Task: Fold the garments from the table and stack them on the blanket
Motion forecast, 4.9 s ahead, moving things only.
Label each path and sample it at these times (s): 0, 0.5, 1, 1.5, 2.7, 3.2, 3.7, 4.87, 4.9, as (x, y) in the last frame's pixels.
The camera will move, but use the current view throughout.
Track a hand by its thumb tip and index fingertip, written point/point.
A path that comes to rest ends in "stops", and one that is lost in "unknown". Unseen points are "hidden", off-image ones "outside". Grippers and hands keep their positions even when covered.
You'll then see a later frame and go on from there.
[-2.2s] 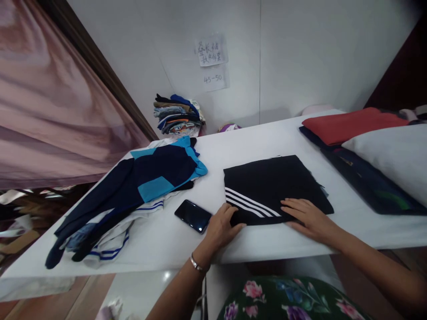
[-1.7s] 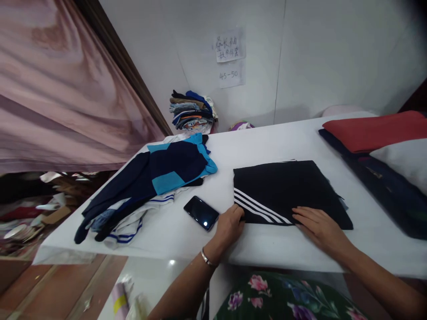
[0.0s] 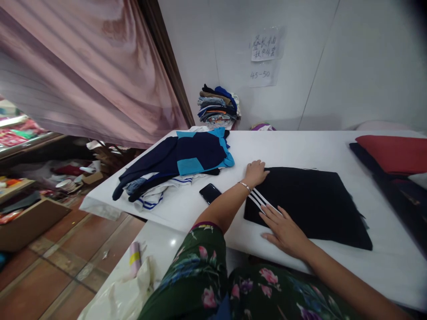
black garment with three white stripes: (307, 204) (304, 200) (304, 200) (306, 200) (295, 195) (293, 198) (292, 202) (287, 196) (288, 195)
left hand: (268, 172)/(264, 166) (272, 179)/(267, 170) (263, 190)/(257, 178) (254, 180)/(250, 179) (243, 214)/(245, 197) (237, 211)/(244, 200) (238, 203)/(242, 202) (232, 210)/(238, 207) (232, 207)/(239, 204)
right hand: (263, 234)/(258, 215) (280, 224)/(273, 206) (324, 207)/(326, 195) (345, 190)/(347, 188) (336, 243)/(330, 226) (329, 236)/(323, 224) (254, 242)/(243, 225) (270, 227)/(261, 214) (277, 223)/(269, 210)

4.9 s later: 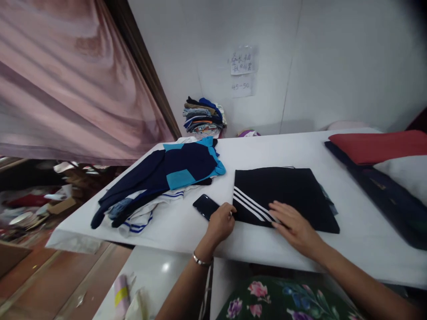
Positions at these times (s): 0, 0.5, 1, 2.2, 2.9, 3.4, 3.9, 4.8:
black garment with three white stripes: (282, 196) (280, 194) (282, 196) (326, 166) (407, 118) (399, 132) (400, 132) (417, 135)
left hand: (230, 216)/(236, 212) (248, 205)/(246, 196) (244, 181)/(239, 182) (271, 165)/(270, 159) (341, 121)/(338, 117) (356, 145)/(350, 142) (354, 151)/(345, 147) (283, 184)/(282, 184)
right hand: (275, 226)/(266, 213) (312, 206)/(310, 195) (319, 186)/(314, 186) (369, 163)/(355, 140) outside unknown

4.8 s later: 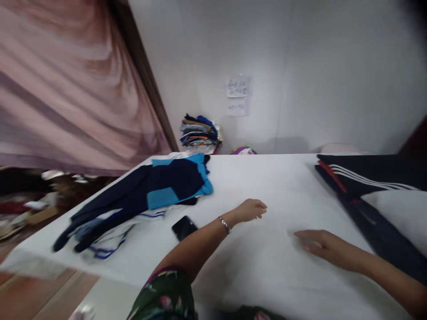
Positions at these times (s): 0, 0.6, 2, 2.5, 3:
navy and turquoise long-sleeved shirt: (153, 185) (154, 188) (250, 211) (251, 213) (243, 210)
left hand: (266, 211)/(266, 211) (182, 201)/(179, 186) (335, 242)/(341, 234) (275, 185)/(282, 187) unknown
right hand: (304, 246)/(292, 234) (273, 249)/(267, 239) unknown

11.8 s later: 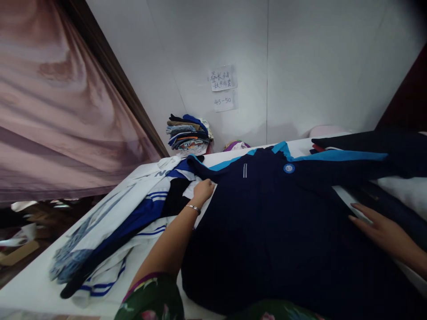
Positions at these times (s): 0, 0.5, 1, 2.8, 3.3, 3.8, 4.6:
navy and turquoise long-sleeved shirt: (277, 227) (276, 218) (272, 215) (273, 235) (279, 242) (268, 237) (266, 232)
left hand: (214, 184)/(212, 186) (226, 174)/(225, 175) (224, 168)/(218, 166) (200, 227)/(198, 225) (193, 266)/(197, 241) (184, 253)/(177, 245) (271, 273)/(273, 268)
right hand: (349, 216)/(346, 206) (306, 181)/(301, 172) (290, 169)/(297, 164) unknown

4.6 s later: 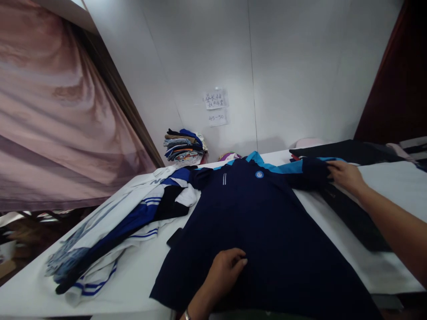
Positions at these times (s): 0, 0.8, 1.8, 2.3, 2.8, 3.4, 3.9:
navy and turquoise long-sleeved shirt: (250, 233) (250, 227) (245, 226) (235, 230) (237, 233) (237, 232) (235, 228)
left hand: (246, 261)/(249, 259) (275, 200)/(288, 212) (233, 129)/(238, 128) (207, 148)/(210, 148) (211, 182)/(213, 188) (247, 193)/(243, 193) (239, 191)/(237, 191)
right hand: (328, 165)/(324, 163) (295, 228)/(280, 223) (292, 257)/(281, 233) (253, 269)/(239, 255) (254, 256)/(244, 254) (248, 272)/(241, 249) (249, 264)/(240, 243)

